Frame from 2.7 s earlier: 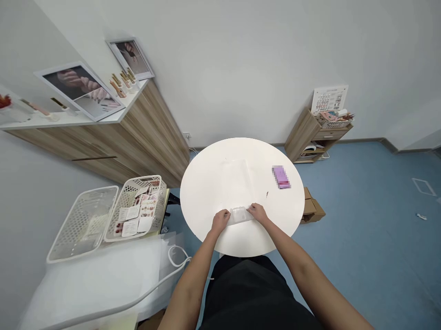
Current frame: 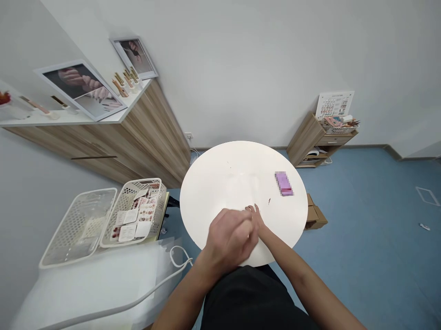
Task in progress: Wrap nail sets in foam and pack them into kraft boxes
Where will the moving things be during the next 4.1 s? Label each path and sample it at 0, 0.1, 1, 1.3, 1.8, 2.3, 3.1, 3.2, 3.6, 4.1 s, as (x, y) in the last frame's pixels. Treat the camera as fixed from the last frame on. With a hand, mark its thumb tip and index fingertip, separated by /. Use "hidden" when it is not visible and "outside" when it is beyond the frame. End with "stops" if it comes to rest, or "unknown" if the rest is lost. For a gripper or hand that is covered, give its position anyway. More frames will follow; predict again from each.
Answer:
white foam-wrapped nail set: (243, 196) (241, 207) (242, 202) (241, 207) (241, 209) (240, 204) (239, 201) (239, 201) (234, 202) (236, 202)
left hand: (252, 230)/(255, 230) (252, 254)/(258, 264) (249, 212)/(254, 207) (237, 229)/(240, 212) (237, 229)/(239, 218) (236, 212)/(235, 217) (239, 226)/(241, 211) stops

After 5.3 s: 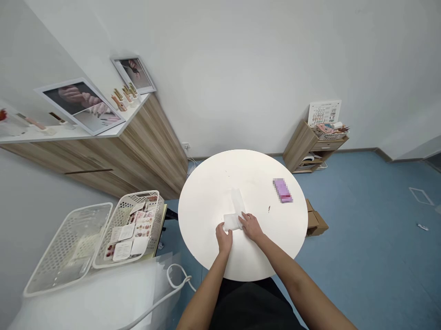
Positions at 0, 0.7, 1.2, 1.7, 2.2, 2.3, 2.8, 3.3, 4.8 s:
white foam-wrapped nail set: (234, 214) (237, 211) (238, 210) (238, 209) (241, 212) (242, 211) (240, 210) (240, 208) (249, 210)
left hand: (230, 231)/(226, 223) (237, 223)/(238, 222) (240, 229)/(242, 220) (238, 227)/(242, 218) (240, 223)/(242, 220) (241, 219)/(241, 216) (238, 210)/(237, 207) (235, 205)/(234, 204) (203, 261)/(202, 253)
right hand: (244, 226)/(238, 217) (242, 230)/(237, 219) (247, 224)/(240, 215) (244, 213)/(238, 209) (244, 220)/(242, 217) (245, 219)/(244, 215) (246, 211)/(246, 206) (244, 217)/(240, 207) (228, 222)/(223, 217)

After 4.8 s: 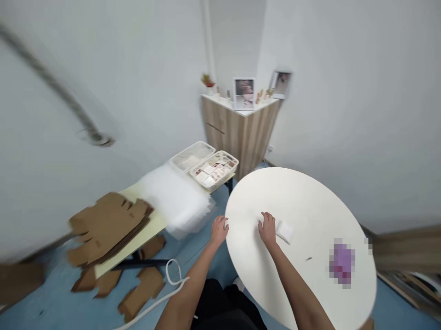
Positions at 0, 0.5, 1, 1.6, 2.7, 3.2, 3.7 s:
brown kraft mailer box: (109, 225) (109, 225) (109, 225) (104, 227) (167, 194) (251, 227) (253, 228)
left hand: (226, 225)/(228, 220) (126, 258)/(129, 253) (115, 258)/(113, 248) (106, 254)/(106, 252) (157, 226)/(171, 212) (234, 245)/(245, 244) (235, 246)/(242, 243)
right hand: (262, 221)/(260, 214) (180, 234)/(178, 226) (129, 250)/(123, 243) (124, 240)/(123, 240) (181, 211)/(175, 204) (256, 251)/(251, 241) (254, 257)/(249, 255)

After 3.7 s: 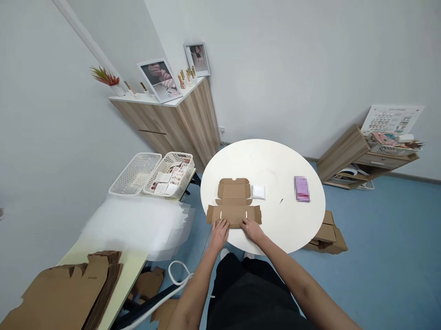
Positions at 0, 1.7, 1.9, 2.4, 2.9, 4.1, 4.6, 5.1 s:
left hand: (226, 229)/(231, 222) (232, 220)/(236, 221) (233, 219)/(237, 204) (235, 220)/(235, 200) (235, 220)/(235, 200) unknown
right hand: (245, 226)/(241, 227) (246, 200)/(246, 203) (245, 200)/(245, 202) (248, 208)/(245, 209) (251, 214)/(254, 217) (265, 210)/(261, 214) (250, 206)/(248, 213) (239, 211)/(246, 212)

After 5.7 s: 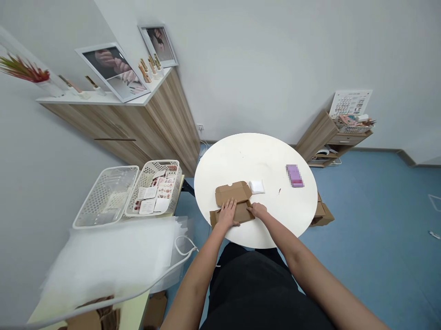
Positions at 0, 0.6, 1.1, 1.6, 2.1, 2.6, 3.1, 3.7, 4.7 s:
left hand: (239, 225)/(238, 200) (238, 223)/(239, 198) (222, 219)/(221, 224) (225, 217)/(226, 220) (218, 210)/(218, 208) (226, 207)/(226, 208) (213, 212)/(215, 215) (227, 212)/(225, 213) (234, 217)/(229, 201)
right hand: (247, 208)/(251, 210) (242, 221)/(238, 200) (244, 224)/(238, 200) (244, 224)/(238, 200) (244, 224)/(238, 200) (243, 224)/(238, 199) (243, 224)/(238, 200) (243, 225)/(238, 200) (245, 221)/(235, 198)

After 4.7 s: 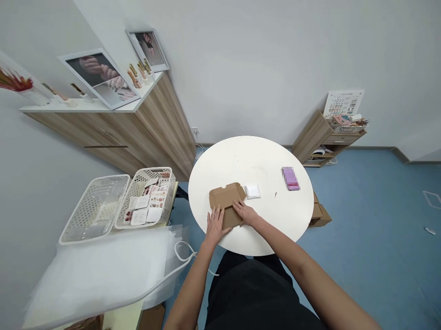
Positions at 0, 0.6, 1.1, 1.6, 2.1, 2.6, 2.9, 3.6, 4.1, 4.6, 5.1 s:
white foam-wrapped nail set: (252, 192) (252, 192) (253, 192) (263, 191) (263, 199) (259, 200) (257, 208) (260, 206) (260, 206) hidden hidden
brown kraft mailer box: (229, 205) (227, 202) (231, 201) (247, 191) (249, 188) (248, 190) (249, 196) (251, 196) (257, 204) (257, 209) (257, 209)
left hand: (229, 225)/(224, 208) (231, 223)/(221, 205) (236, 220)/(225, 204) (255, 210)/(244, 195) (260, 199)/(256, 197) (252, 209)/(244, 202) (249, 213)/(244, 207) (235, 191)/(231, 190) (244, 205)/(243, 198) (249, 226)/(248, 211) (253, 226)/(246, 210)
right hand: (241, 228)/(231, 205) (255, 191)/(250, 182) (257, 195)/(254, 190) (265, 195)/(260, 187) (261, 203)/(253, 193) (256, 199)/(251, 198) (255, 203)/(254, 201) (261, 179)/(258, 177) (271, 196)/(265, 195) (277, 215)/(267, 203) (276, 217)/(267, 203)

